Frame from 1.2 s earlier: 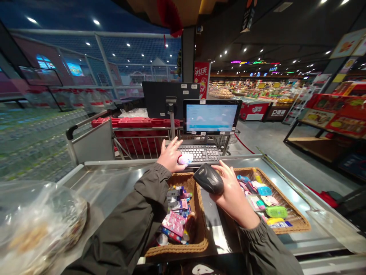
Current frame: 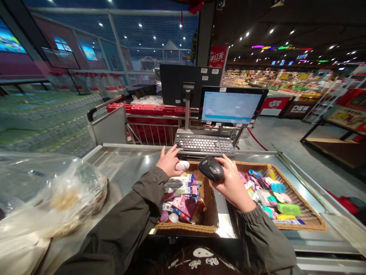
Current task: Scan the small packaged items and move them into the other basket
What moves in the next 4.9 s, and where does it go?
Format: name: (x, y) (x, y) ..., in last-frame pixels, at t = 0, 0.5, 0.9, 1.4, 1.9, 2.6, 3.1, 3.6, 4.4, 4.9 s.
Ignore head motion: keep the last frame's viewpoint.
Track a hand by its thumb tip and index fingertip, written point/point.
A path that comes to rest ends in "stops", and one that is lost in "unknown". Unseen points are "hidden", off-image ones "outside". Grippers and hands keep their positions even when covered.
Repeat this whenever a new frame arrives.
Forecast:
black barcode scanner: (211, 169) (212, 167) (231, 162) (282, 166) (291, 167) (289, 163) (266, 155) (243, 154) (232, 159) (217, 159)
small white and pink container: (182, 166) (175, 192) hidden hidden hidden hidden hidden hidden hidden hidden
white stick sachet with blue ends: hidden hidden hidden hidden hidden (249, 162) (237, 134) (231, 134) (216, 140) (193, 155)
left hand: (182, 171)/(179, 166) (174, 200)/(174, 189) (193, 195)/(192, 181) (243, 195)/(242, 187) (248, 194)/(250, 192) (245, 170)/(242, 172) (230, 140)/(231, 141) (214, 135)/(216, 132) (200, 144)/(202, 140) (183, 158)/(183, 154)
right hand: (216, 180)/(211, 166) (216, 178)/(212, 167) (232, 173)/(230, 161) (278, 176)/(280, 163) (288, 176)/(290, 165) (285, 172)/(288, 162) (266, 165)/(265, 153) (246, 165)/(244, 152) (234, 170)/(232, 156) (221, 170)/(218, 159)

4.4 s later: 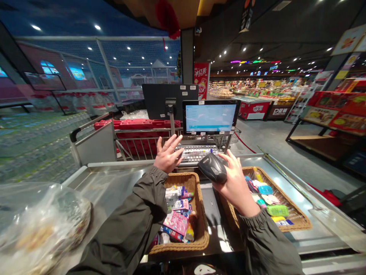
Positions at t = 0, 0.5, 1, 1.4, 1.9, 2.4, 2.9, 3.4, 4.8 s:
black barcode scanner: (212, 168) (200, 170) (195, 169) (195, 170) (212, 167) (269, 168) (296, 169) (297, 170) (230, 170)
white stick sachet with blue ends: (197, 150) (178, 167) (173, 181) (171, 186) stops
left hand: (182, 156)/(184, 152) (168, 172)/(168, 168) (164, 184)/(165, 181) (163, 187)/(164, 186) (169, 188)/(170, 184) (223, 191)/(222, 183) (263, 198)/(257, 191) (267, 196)/(264, 194) (199, 150)/(200, 154)
right hand: (215, 179)/(212, 166) (204, 180)/(201, 169) (199, 180)/(196, 171) (198, 180)/(195, 171) (214, 178)/(212, 167) (265, 178)/(269, 164) (293, 179)/(297, 165) (295, 178)/(298, 166) (234, 180)/(230, 169)

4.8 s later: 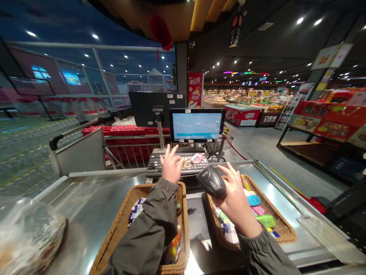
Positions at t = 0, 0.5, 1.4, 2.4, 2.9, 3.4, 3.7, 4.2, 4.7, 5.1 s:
black barcode scanner: (212, 182) (200, 185) (187, 185) (177, 195) (190, 190) (237, 183) (271, 185) (291, 190) (289, 186) (284, 184)
pale pink and yellow flat packet: (194, 160) (186, 162) (168, 170) (160, 210) hidden hidden hidden hidden hidden hidden
left hand: (182, 159)/(184, 164) (174, 161)/(176, 166) (156, 171)/(157, 176) (154, 205)/(154, 211) (163, 207)/(166, 206) (205, 198)/(204, 193) (238, 203)/(235, 192) (253, 199)/(256, 201) (249, 191)/(248, 195) (249, 199)/(243, 192)
right hand: (216, 193)/(212, 181) (206, 197)/(200, 182) (192, 197)/(187, 184) (182, 207)/(178, 195) (195, 203)/(190, 190) (236, 194)/(237, 179) (267, 195)/(272, 178) (287, 199)/(291, 186) (285, 194)/(290, 183) (280, 192)/(284, 181)

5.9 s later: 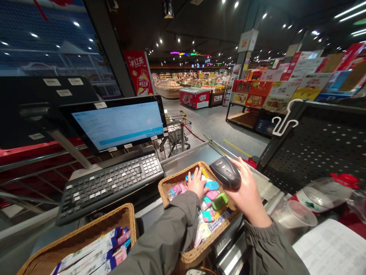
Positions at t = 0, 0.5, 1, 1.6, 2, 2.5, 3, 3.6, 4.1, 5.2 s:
black barcode scanner: (225, 173) (225, 173) (226, 174) (216, 177) (183, 187) (142, 209) (130, 219) (123, 221) (110, 232) (119, 227)
blue plastic candy case: (212, 185) (212, 186) (214, 188) (194, 174) (155, 170) (124, 179) (114, 186) (101, 198) (92, 225) (124, 246)
left hand: (209, 189)/(207, 185) (210, 185)/(204, 183) (212, 191)/(206, 187) (184, 178)/(185, 176) (142, 179)/(143, 178) (106, 192)/(105, 191) (94, 199)/(93, 199) (79, 214)/(80, 212) (68, 243)/(67, 242) (112, 249)/(115, 239)
right hand: (224, 182)/(225, 169) (223, 182)/(225, 169) (225, 181)/(225, 168) (214, 185)/(217, 169) (186, 200)/(181, 184) (152, 223)/(140, 210) (137, 236)/(129, 217) (132, 239)/(123, 222) (119, 249)/(110, 233) (129, 245)/(119, 227)

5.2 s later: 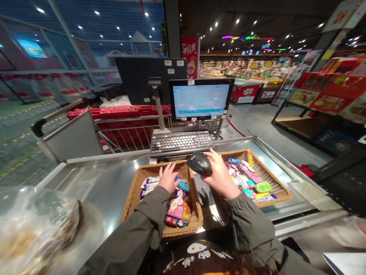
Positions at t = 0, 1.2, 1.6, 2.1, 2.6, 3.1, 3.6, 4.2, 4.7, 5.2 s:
black barcode scanner: (199, 163) (284, 153) (281, 151) (276, 152) (253, 148) (214, 143) (205, 148) (204, 152) (196, 158) (197, 160)
bright pink flat packet: (252, 176) (252, 176) (254, 173) (245, 162) (219, 142) (185, 135) (178, 138) (176, 144) (171, 159) (176, 174)
left hand: (179, 180)/(180, 176) (241, 163)/(241, 166) (246, 166)/(243, 166) (237, 154)/(235, 159) (205, 141)/(205, 147) (170, 138)/(171, 142) (162, 141)/(164, 146) (160, 146)/(162, 151) (158, 161)/(159, 166) (167, 171)/(168, 176)
right hand: (205, 174)/(199, 163) (281, 162)/(285, 150) (276, 159)/(282, 149) (274, 160)/(278, 150) (251, 158)/(252, 147) (216, 154)/(213, 143) (208, 159)/(204, 147) (207, 163)/(203, 152) (200, 168)/(196, 159) (201, 170)/(196, 159)

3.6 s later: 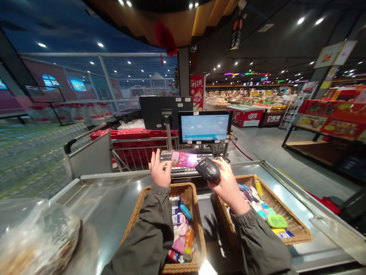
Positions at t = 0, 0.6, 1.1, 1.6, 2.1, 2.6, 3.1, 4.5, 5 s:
black barcode scanner: (208, 170) (207, 175) (200, 180) (201, 182) (208, 182) (243, 180) (280, 183) (274, 179) (273, 178)
bright pink flat packet: (184, 160) (181, 165) (177, 180) (180, 197) (184, 199) stops
left hand: (170, 162)/(171, 167) (167, 166)/(169, 171) (164, 181)/(165, 187) (171, 193)/(172, 198) (183, 186)/(183, 183) (217, 187)/(216, 183) (249, 191)/(248, 192) (255, 189)/(255, 186) (251, 186)/(251, 187)
right hand: (211, 182)/(208, 170) (211, 186)/(206, 174) (203, 191)/(200, 181) (205, 193)/(200, 181) (212, 193)/(208, 179) (244, 192)/(243, 179) (280, 194)/(282, 180) (274, 186)/(275, 174) (272, 184)/(273, 173)

